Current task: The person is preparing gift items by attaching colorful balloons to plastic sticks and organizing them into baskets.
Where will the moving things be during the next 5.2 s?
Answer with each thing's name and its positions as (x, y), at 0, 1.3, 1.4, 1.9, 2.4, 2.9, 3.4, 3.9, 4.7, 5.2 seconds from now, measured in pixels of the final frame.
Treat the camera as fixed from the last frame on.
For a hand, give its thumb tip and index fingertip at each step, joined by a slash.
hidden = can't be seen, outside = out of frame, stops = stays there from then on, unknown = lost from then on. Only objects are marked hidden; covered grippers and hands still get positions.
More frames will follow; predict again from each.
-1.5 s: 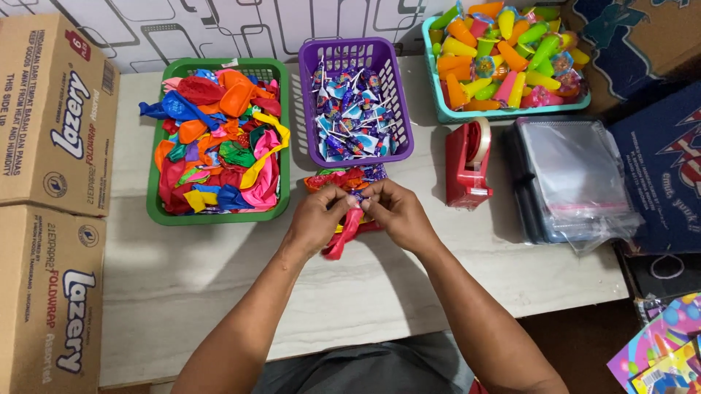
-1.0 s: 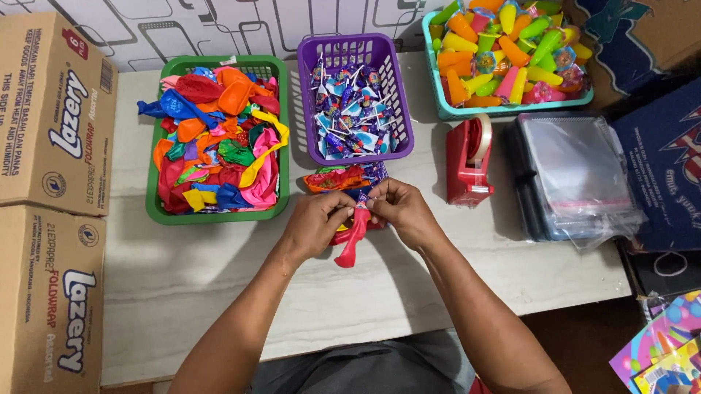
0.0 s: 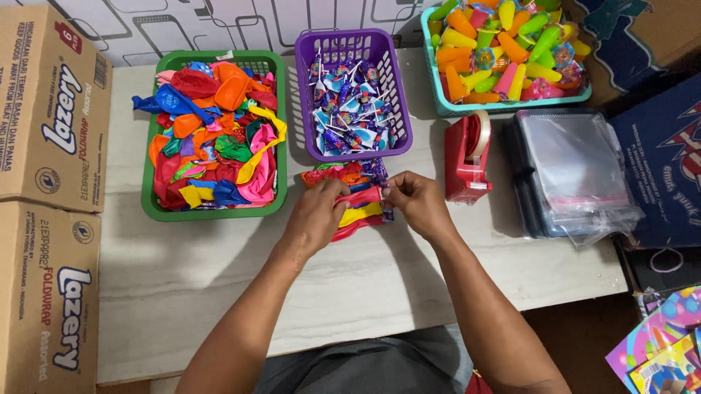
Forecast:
pinkish-red balloon on a lollipop stick: (359, 198) (342, 208) stops
red balloon: hidden hidden hidden (326, 177) (340, 187) (333, 191) (328, 203) (334, 191) (312, 188) (331, 177)
left hand: (345, 204)/(349, 192) (230, 164)/(223, 166) (227, 155)/(219, 158) (327, 162)/(327, 174) (339, 187)/(339, 181) (326, 188)/(327, 184) (319, 197)/(321, 192) (340, 203)/(338, 182) (318, 166)/(325, 171) (334, 159)/(339, 155)
right hand: (385, 192)/(383, 189) (311, 183)/(309, 182) (316, 179)/(313, 179) (332, 190)/(331, 146) (365, 183)/(361, 173) (369, 186)/(362, 175) (352, 200)/(352, 192) (339, 195)/(341, 179) (353, 151)/(353, 130) (363, 149)/(371, 133)

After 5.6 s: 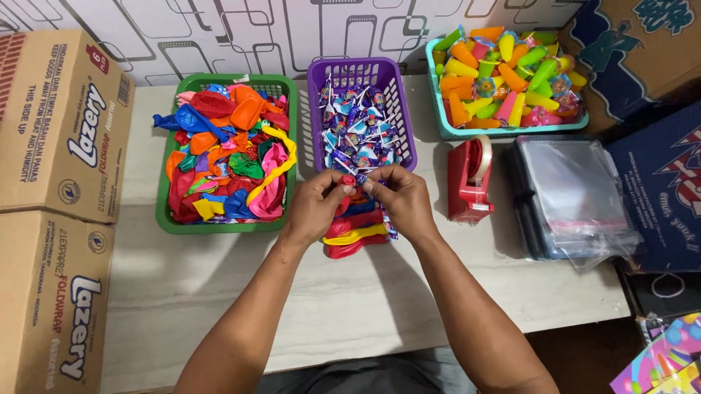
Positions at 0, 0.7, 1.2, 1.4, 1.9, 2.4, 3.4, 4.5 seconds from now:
red balloon: (344, 197) (333, 203) (337, 222) (342, 224) (347, 227) (347, 229) (342, 243) (349, 242)
purple-wrapped lollipop with white stick: (365, 183) (379, 187) (383, 214) (377, 218) (373, 220) (369, 218) (366, 219) (351, 208)
left hand: (350, 185)/(353, 182) (338, 196)/(343, 195) (343, 223)/(348, 223) (349, 225)/(354, 224) (354, 229)/(359, 225) (355, 228)/(360, 222) (350, 223)/(356, 222) (346, 208)/(343, 206)
right hand: (362, 185)/(367, 176) (383, 190)/(382, 183) (384, 218)/(381, 210) (374, 221)/(372, 213) (368, 228)/(366, 219) (371, 225)/(369, 208) (370, 226)/(368, 202) (361, 220)/(361, 213)

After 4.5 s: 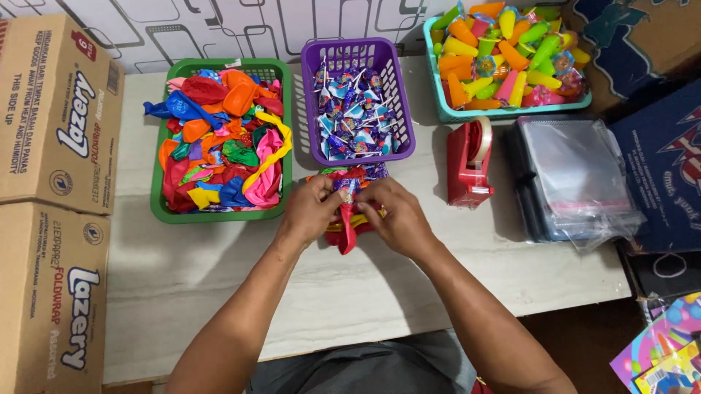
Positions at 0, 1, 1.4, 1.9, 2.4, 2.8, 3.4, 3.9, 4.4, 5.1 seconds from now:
red balloon: (347, 228) (355, 227) (359, 223) (353, 235) (349, 241) (357, 212) (367, 208) (344, 227) stops
purple-wrapped lollipop with white stick: (348, 194) (354, 192) (366, 191) (368, 194) (367, 202) (380, 194) (391, 204) hidden hidden hidden
left hand: (344, 194)/(340, 192) (356, 198)/(353, 204) (349, 201)/(356, 197) (355, 206)/(360, 201) (348, 206)/(356, 203) (354, 213)/(360, 200) (359, 216)/(353, 218) (360, 232)/(366, 207) (348, 223)/(350, 201) (234, 155)/(230, 153)
right hand: (358, 205)/(359, 199) (370, 201)/(367, 197) (370, 198)/(371, 182) (368, 201)/(368, 187) (366, 208)/(368, 198) (377, 199)/(385, 193) (391, 209)/(396, 199) (383, 222)/(392, 208) (374, 212)/(372, 193) (316, 190)/(309, 180)

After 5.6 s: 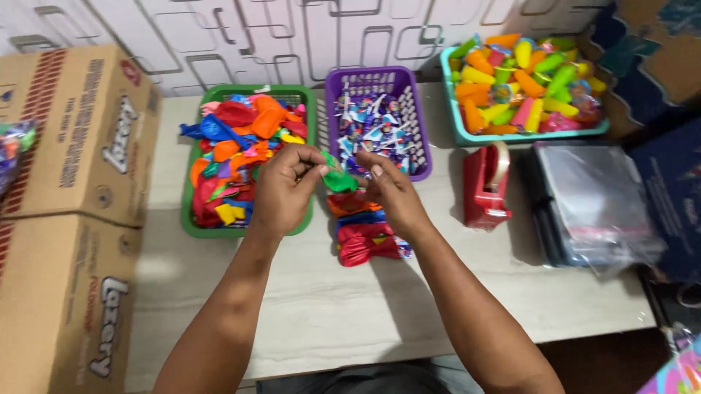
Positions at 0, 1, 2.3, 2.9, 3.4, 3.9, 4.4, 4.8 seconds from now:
green balloon: (338, 178) (363, 210) (353, 185) (375, 200) (348, 209) (353, 204) (360, 208) (362, 215)
purple-wrapped lollipop with white stick: hidden hidden (384, 177) (392, 190) (416, 178) (407, 183) (400, 190) (386, 198)
left hand: (323, 168)/(322, 159) (371, 222)/(371, 195) (355, 168)/(357, 168) (378, 196)/(380, 192) (353, 195)/(358, 193) (363, 201)/(368, 196) (364, 202)/(369, 198) (369, 205)/(375, 191)
right hand: (376, 167)/(362, 153) (380, 214)/(381, 206) (383, 184)/(381, 187) (399, 179)/(395, 181) (427, 173)/(427, 171) (415, 180)/(418, 177) (404, 189)/(409, 184) (387, 200)/(391, 196)

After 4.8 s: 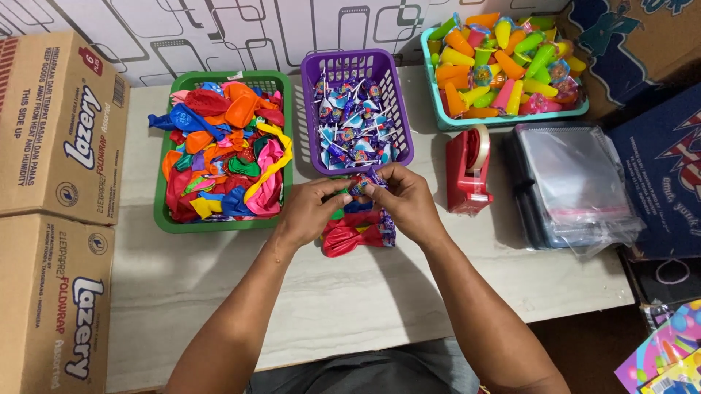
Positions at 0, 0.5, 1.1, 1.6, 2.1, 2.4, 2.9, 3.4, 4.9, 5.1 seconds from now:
green balloon: (340, 205) (341, 199) (340, 203) (336, 213) (337, 229) (340, 235) (346, 231) (349, 230) (348, 240) (347, 230)
purple-wrapped lollipop with white stick: (364, 186) (362, 188) (359, 192) (356, 190) (360, 197) (359, 202) (358, 200) (353, 190) (360, 206) (362, 201)
left hand: (347, 194)/(353, 180) (348, 202)/(346, 190) (353, 206)/(355, 193) (351, 201)/(343, 193) (341, 207)/(347, 203) (344, 209)/(347, 205) (350, 223)/(347, 196) (353, 213)/(347, 195) (346, 209)/(349, 204) (349, 213)/(353, 209)
right hand: (364, 188)/(369, 183) (362, 188)/(368, 185) (356, 201)/(364, 193) (361, 203)/(368, 185) (361, 211)/(364, 189) (361, 216)/(360, 195) (365, 214)/(360, 195) (359, 206)/(362, 203) (364, 213)/(361, 200) (364, 209)/(359, 196)

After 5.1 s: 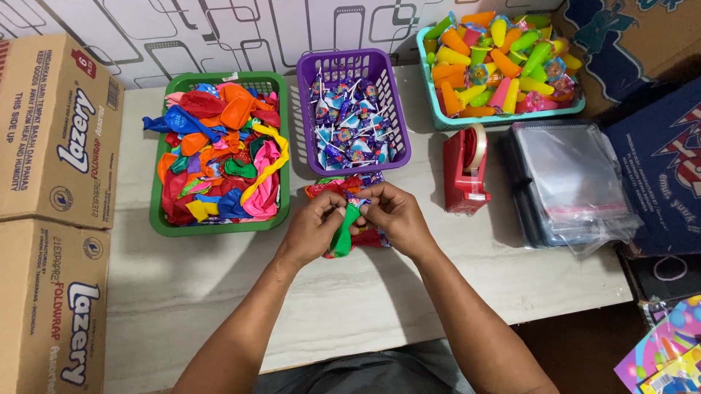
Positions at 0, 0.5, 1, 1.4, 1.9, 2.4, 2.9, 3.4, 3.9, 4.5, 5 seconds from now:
green balloon: (344, 232) (340, 230) (359, 207) (364, 216) (344, 226) (344, 226) (344, 226) (344, 226) (344, 226) hidden hidden
purple-wrapped lollipop with white stick: (358, 202) (361, 202) (380, 200) (382, 213) hidden hidden hidden hidden (374, 215) hidden hidden
second green balloon: (240, 169) (240, 169) (240, 169) (240, 169) (240, 169) (240, 169) (240, 169) hidden hidden (342, 212) (342, 219)
left hand: (345, 214)/(350, 210) (346, 215)/(350, 215) (354, 214)/(355, 209) (357, 223)/(350, 220) (360, 246)/(357, 212) (356, 246)/(354, 212) (347, 243)/(346, 215) (242, 177)/(230, 173) (245, 153)/(243, 155) (333, 194)/(329, 190) (322, 208)/(322, 204)
right hand: (361, 210)/(356, 197) (361, 216)/(363, 189) (373, 199)/(374, 180) (379, 211)/(380, 196) (375, 226)/(372, 196) (372, 226)/(371, 198) (379, 219)/(374, 202) (346, 200)/(337, 195) (404, 156)/(392, 155) (352, 203)/(351, 196) (365, 219)/(365, 217)

